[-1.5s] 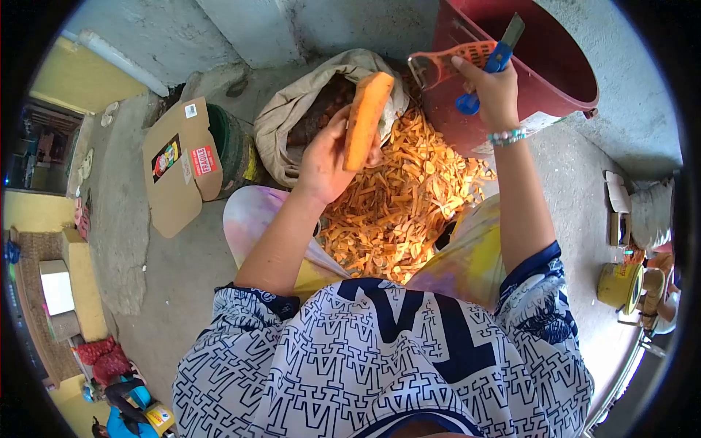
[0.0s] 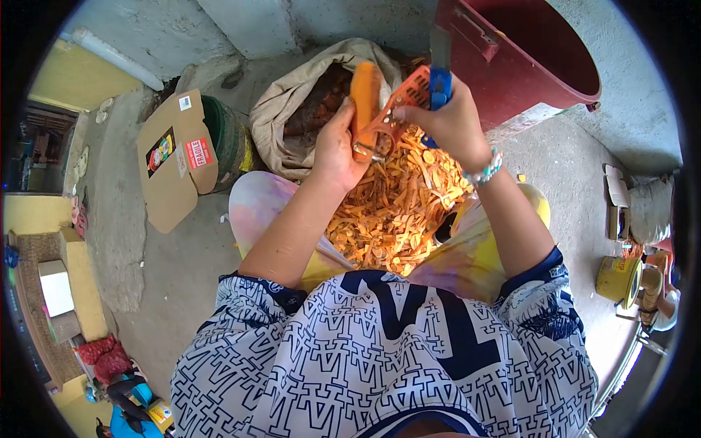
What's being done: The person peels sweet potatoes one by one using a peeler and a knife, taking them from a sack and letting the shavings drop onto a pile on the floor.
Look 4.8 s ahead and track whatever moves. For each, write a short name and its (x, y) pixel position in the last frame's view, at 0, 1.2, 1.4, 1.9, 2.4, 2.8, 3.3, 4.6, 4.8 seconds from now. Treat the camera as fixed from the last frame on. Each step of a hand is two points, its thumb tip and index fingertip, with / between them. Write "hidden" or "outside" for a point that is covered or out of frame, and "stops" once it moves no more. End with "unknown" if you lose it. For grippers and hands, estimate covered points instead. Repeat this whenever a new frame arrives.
orange plastic peeler: (394, 112) (393, 117) (392, 106) (424, 75) (392, 120) (390, 103) (433, 60) (456, 42) (437, 60)
blue utility knife: (439, 87) (440, 94) (436, 78) (474, 62) (440, 97) (431, 77) (476, 52) (501, 45) (479, 54)
long orange sweet potato: (365, 107) (354, 108) (363, 116) (353, 120) (351, 113) (358, 124) (354, 126) (369, 145) (359, 135)
left hand: (340, 101)/(364, 92) (334, 95)/(358, 95) (334, 100)/(360, 93) (380, 116)/(366, 99) (335, 95)/(358, 96) (337, 99)/(359, 96) (386, 130)/(370, 105) (373, 113)/(388, 120) (379, 114)/(370, 108)
right hand: (396, 110)/(410, 85) (394, 121)/(406, 94) (394, 102)/(407, 78) (426, 74)/(440, 64) (393, 124)/(405, 98) (389, 103)/(401, 80) (433, 60)/(449, 48) (462, 37)/(474, 39) (434, 61)/(452, 50)

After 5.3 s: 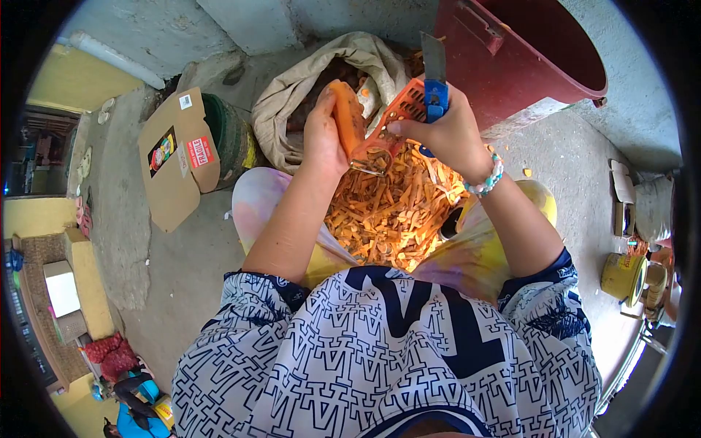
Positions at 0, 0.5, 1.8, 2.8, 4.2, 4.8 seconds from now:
orange plastic peeler: (392, 120) (416, 63) (490, 102) (442, 169) (428, 97) (419, 78)
blue utility knife: (436, 96) (458, 51) (528, 102) (457, 164) (467, 107) (463, 68)
long orange sweet potato: (348, 118) (372, 138) (434, 268) (434, 268) hidden (354, 102)
left hand: (331, 93)/(346, 88) (353, 98)/(377, 99) (427, 258)/(432, 253) (428, 137)/(449, 147) (423, 232)/(415, 225) (341, 98)/(363, 99)
right hand: (394, 127)/(401, 101) (414, 68)/(428, 52) (492, 103)/(501, 102) (450, 170)/(447, 149) (453, 92)/(441, 99) (426, 77)/(430, 75)

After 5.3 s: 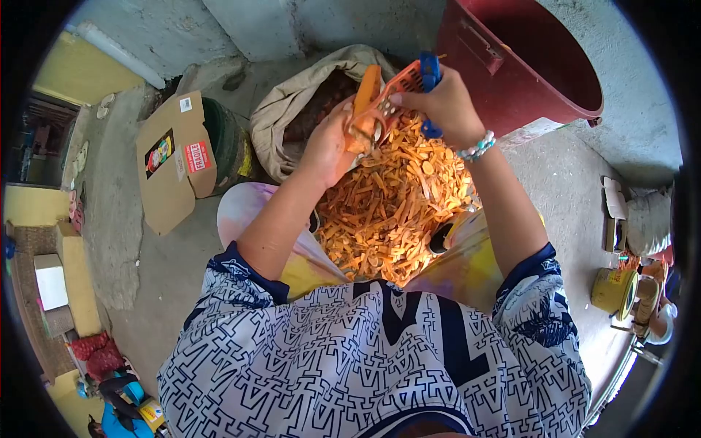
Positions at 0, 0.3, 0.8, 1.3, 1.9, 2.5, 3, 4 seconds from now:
orange plastic peeler: (389, 96) (448, 48) (445, 48) (375, 116) (409, 108) (417, 86) (396, 103) (421, 74)
blue utility knife: (430, 77) (491, 49) (482, 46) (420, 114) (444, 117) (466, 85) (436, 114) (454, 81)
long orange sweet potato: (364, 107) (364, 128) (372, 127) (302, 104) (289, 97) (325, 104) (326, 99) (365, 122)
left hand: (349, 107)/(371, 99) (345, 117)/(372, 123) (368, 121)/(372, 117) (309, 83)/(313, 89) (279, 76)/(292, 81) (293, 81)/(326, 83) (287, 78)/(314, 83) (387, 140)/(385, 121)
right hand: (393, 102)/(402, 85) (452, 48)/(468, 51) (452, 51)/(469, 53) (383, 116)/(391, 115) (419, 110)/(428, 112) (423, 85)/(435, 87) (406, 102)/(411, 106) (434, 73)/(428, 77)

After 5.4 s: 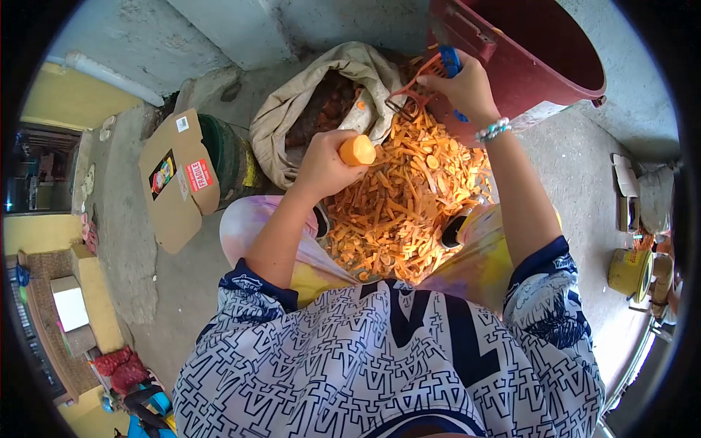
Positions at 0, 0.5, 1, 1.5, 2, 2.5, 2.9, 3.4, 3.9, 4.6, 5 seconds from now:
orange plastic peeler: (419, 83) (445, 70) (410, 88) (446, 72) (389, 117) (400, 99) (417, 113) (413, 96) (400, 107) (391, 100) (430, 74)
blue utility knife: (451, 66) (485, 62) (451, 80) (492, 68) (438, 99) (445, 94) (447, 116) (444, 99) (429, 97) (435, 82) (473, 66)
long orange sweet potato: (356, 151) (353, 148) (347, 142) (340, 126) (323, 126) (310, 117) (326, 26) hidden hidden hidden hidden
left hand: (364, 167)/(358, 152) (356, 149)/(350, 133) (371, 153)/(361, 147) (318, 103)/(334, 102) (316, 101)/(319, 106) (302, 91)/(304, 100) (304, 3)/(322, 2) (348, 36)/(350, 46) (316, 135)/(316, 131) (352, 143)/(354, 147) (355, 164)/(348, 159)
right hand: (422, 79)/(433, 71) (446, 63)/(459, 65) (405, 88)/(414, 91) (454, 65)/(459, 69) (397, 107)/(409, 104) (406, 92)/(415, 93) (417, 105)/(423, 110) (416, 93)/(421, 98) (408, 97)/(415, 104) (398, 90)/(411, 83) (443, 67)/(455, 66)

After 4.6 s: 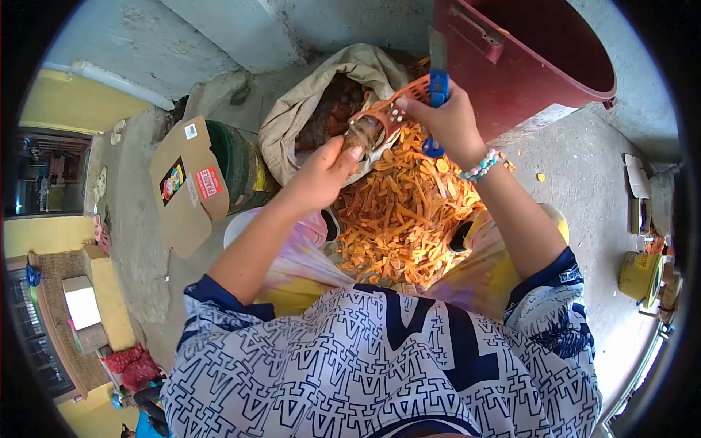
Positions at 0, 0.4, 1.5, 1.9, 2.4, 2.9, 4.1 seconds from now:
orange plastic peeler: (393, 109) (433, 81) hidden hidden (428, 133) (419, 121) (442, 107)
blue utility knife: (438, 90) (478, 71) (413, 151) (415, 151) (417, 151) (456, 103) (476, 96)
small tapered sweet potato: (357, 140) (360, 146) (384, 148) (379, 153) (373, 159) (385, 174) (380, 175)
left hand: (355, 154)/(358, 157) (358, 176)/(351, 170) (383, 172)/(371, 180) (382, 175)/(381, 166) (387, 182)/(379, 171) (391, 194)/(384, 181) (385, 198)/(383, 178)
right hand: (400, 100)/(414, 91) (446, 73)/(459, 72) (427, 153)/(428, 143) (469, 146)/(471, 143) (435, 145)/(434, 139) (430, 113)/(441, 106) (447, 104)/(457, 97)

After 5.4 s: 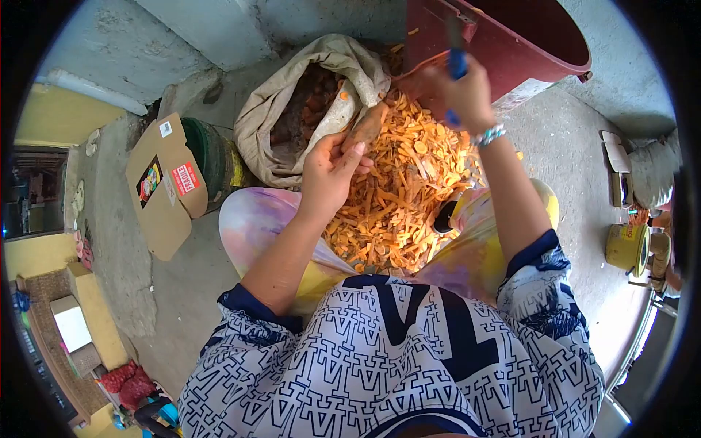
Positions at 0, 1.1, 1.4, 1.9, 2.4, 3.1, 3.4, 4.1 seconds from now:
orange plastic peeler: (422, 78) (379, 106) (425, 72) (421, 71) (419, 74) (431, 73) (433, 70) (403, 98)
blue utility knife: (456, 66) (426, 87) (469, 67) (466, 66) (463, 67) (466, 59) (477, 64) (450, 79)
small tapered sweet potato: (365, 130) (348, 135) (348, 123) (347, 123) (329, 111) (362, 134) (334, 122) (346, 129)
left hand: (359, 144)/(358, 142) (349, 151)/(338, 140) (346, 145)/(330, 136) (343, 144)/(326, 133) (320, 134)/(315, 128) (365, 152)/(350, 135) (355, 141)/(349, 126) (326, 122)/(358, 123)
right hand: (428, 74)/(439, 70) (399, 91)/(407, 89) (438, 67)/(446, 71) (432, 68)/(441, 69) (432, 67)/(436, 70) (443, 63)/(459, 53) (447, 62)/(457, 64) (415, 86)/(424, 86)

